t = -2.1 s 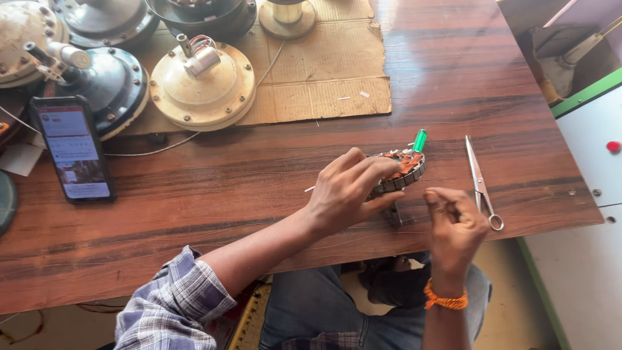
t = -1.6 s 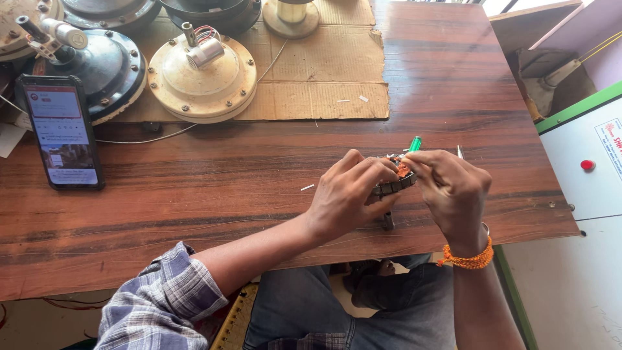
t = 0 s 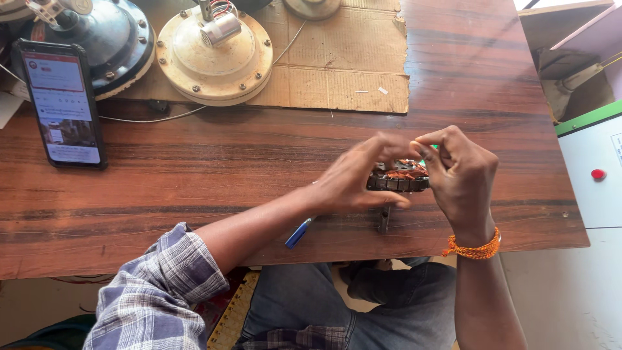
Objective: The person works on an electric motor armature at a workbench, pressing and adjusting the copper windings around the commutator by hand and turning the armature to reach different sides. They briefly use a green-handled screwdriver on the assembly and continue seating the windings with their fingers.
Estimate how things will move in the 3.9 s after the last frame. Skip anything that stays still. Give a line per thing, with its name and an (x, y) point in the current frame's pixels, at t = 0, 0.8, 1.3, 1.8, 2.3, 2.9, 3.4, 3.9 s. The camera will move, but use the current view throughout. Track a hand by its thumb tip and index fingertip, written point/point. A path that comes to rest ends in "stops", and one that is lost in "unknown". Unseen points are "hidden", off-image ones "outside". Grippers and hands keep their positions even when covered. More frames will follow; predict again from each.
motor armature with copper windings: (398, 176) (402, 179) (414, 178) (414, 177) (413, 181) (407, 180) (404, 179) (396, 179)
left hand: (403, 200)/(408, 146) (388, 180)/(413, 134) (416, 204)/(415, 183) (416, 201)/(413, 185) (402, 209)/(419, 177) (406, 201)/(406, 177) (399, 196)/(409, 173) (401, 168)/(387, 108)
right hand: (417, 138)/(423, 139) (391, 205)/(397, 210) (451, 198)/(456, 198) (434, 171)/(435, 166) (435, 229)/(441, 225) (450, 208)/(457, 206) (418, 149)/(421, 149) (402, 147)/(402, 144)

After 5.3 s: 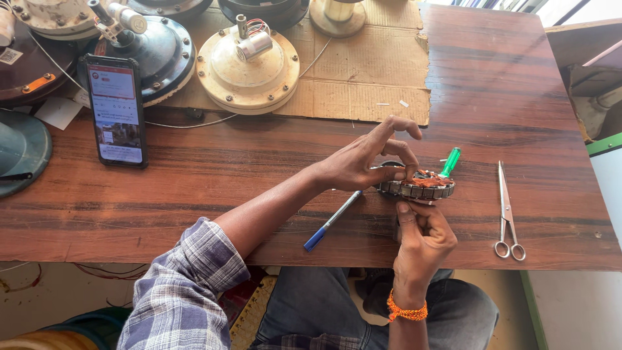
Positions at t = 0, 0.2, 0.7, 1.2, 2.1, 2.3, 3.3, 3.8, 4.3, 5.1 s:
motor armature with copper windings: (416, 185) (417, 184) (423, 186) (418, 184) (417, 181) (418, 183) (418, 183) (417, 187) (417, 179) (432, 185)
left hand: (401, 175)/(417, 134) (403, 176)/(417, 133) (425, 208)/(436, 168) (426, 205)/(422, 180) (409, 178)/(414, 129) (405, 177)/(412, 138) (422, 204)/(421, 179) (426, 178)/(404, 120) (410, 182)/(428, 112) (425, 222)/(447, 175)
right hand: (403, 203)/(406, 202) (406, 206)/(410, 205) (452, 211)/(459, 213) (448, 172)/(448, 168) (399, 201)/(404, 201) (394, 205)/(398, 208) (442, 180)/(444, 174) (428, 166)/(426, 157) (412, 195)/(418, 192) (420, 226)/(421, 227)

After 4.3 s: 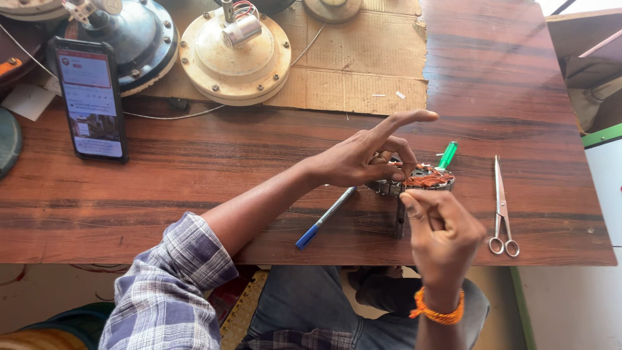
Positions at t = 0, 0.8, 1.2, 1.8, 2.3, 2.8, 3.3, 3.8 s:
motor armature with copper windings: (413, 179) (411, 184) (407, 178) (398, 179) (406, 187) (413, 183) stops
green-handled screwdriver: (446, 159) (446, 159) (446, 159) (485, 172) (530, 194) (514, 169) (502, 176) (484, 201)
left hand: (405, 181)/(426, 108) (420, 224)/(445, 175) (412, 210)/(421, 159) (408, 199)/(420, 144) (416, 194)/(420, 141) (420, 189)/(425, 155) (423, 193)/(427, 161) (419, 198)/(431, 160)
right hand: (407, 196)/(413, 192) (414, 224)/(415, 225) (485, 205)/(481, 206) (471, 190)/(485, 165) (524, 226)/(534, 206) (471, 183)/(514, 186) (461, 177)/(507, 190) (447, 186)/(495, 200)

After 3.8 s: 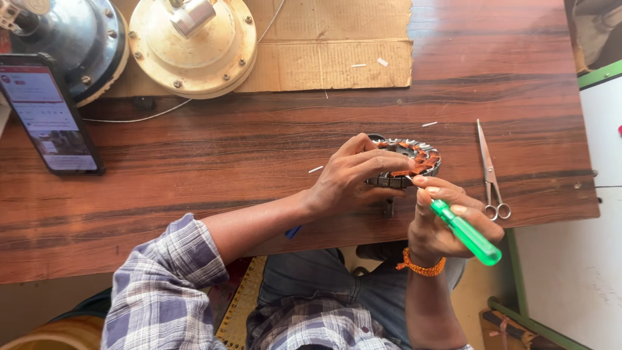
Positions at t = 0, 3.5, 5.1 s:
green-handled screwdriver: (452, 220) (453, 180) (460, 178)
right hand: (424, 190)/(468, 203) (426, 174)/(433, 173) (435, 172)/(443, 168)

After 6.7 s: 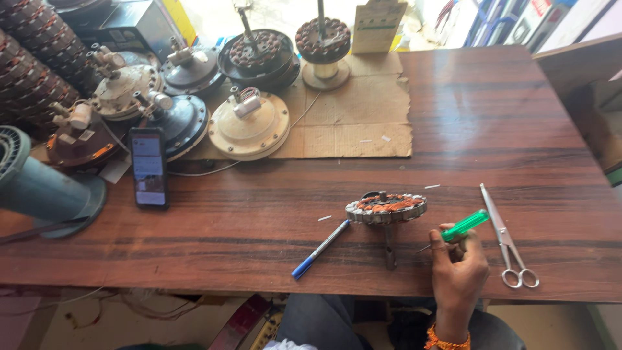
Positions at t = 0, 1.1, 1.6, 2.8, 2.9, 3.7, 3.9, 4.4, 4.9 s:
green-handled screwdriver: (455, 230) (421, 217) (407, 201) stops
blue and white pen: (321, 249) (316, 233) (268, 222) stops
left hand: outside (320, 244)/(316, 222) (365, 248)/(369, 202) (373, 208)/(362, 161) (374, 201)/(365, 155) (360, 219)/(372, 169) (379, 235)/(378, 190) (378, 229)/(370, 207) (371, 199)/(366, 147)
right hand: (434, 230)/(444, 227) (425, 227)/(443, 220) (383, 250)/(392, 240) (371, 166)/(371, 160) (373, 166)/(374, 160) (388, 243)/(390, 245) (415, 232)/(417, 231) (388, 205)/(383, 196) (371, 185)/(374, 181)

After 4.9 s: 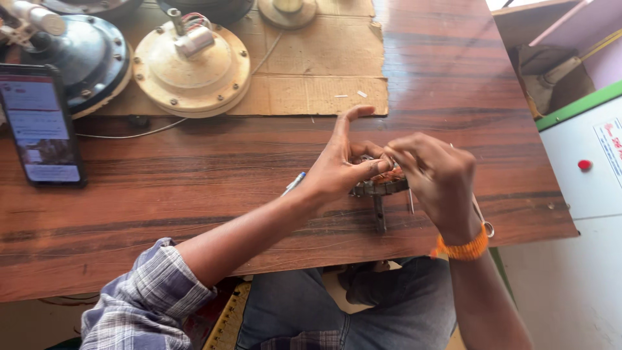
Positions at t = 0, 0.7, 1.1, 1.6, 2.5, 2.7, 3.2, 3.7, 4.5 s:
left hand: (389, 165)/(374, 105) (386, 201)/(402, 155) (387, 197)/(397, 170) (378, 191)/(392, 165) (369, 165)/(378, 116) (365, 165)/(374, 119) (392, 203)/(396, 152) (388, 191)/(385, 169) (382, 162)/(373, 114)
right hand: (389, 149)/(393, 145) (390, 204)/(393, 206) (427, 191)/(434, 190) (402, 159)/(406, 155) (373, 185)/(375, 182) (366, 193)/(367, 194) (409, 190)/(411, 190) (412, 169)/(418, 163) (385, 168)/(390, 164)

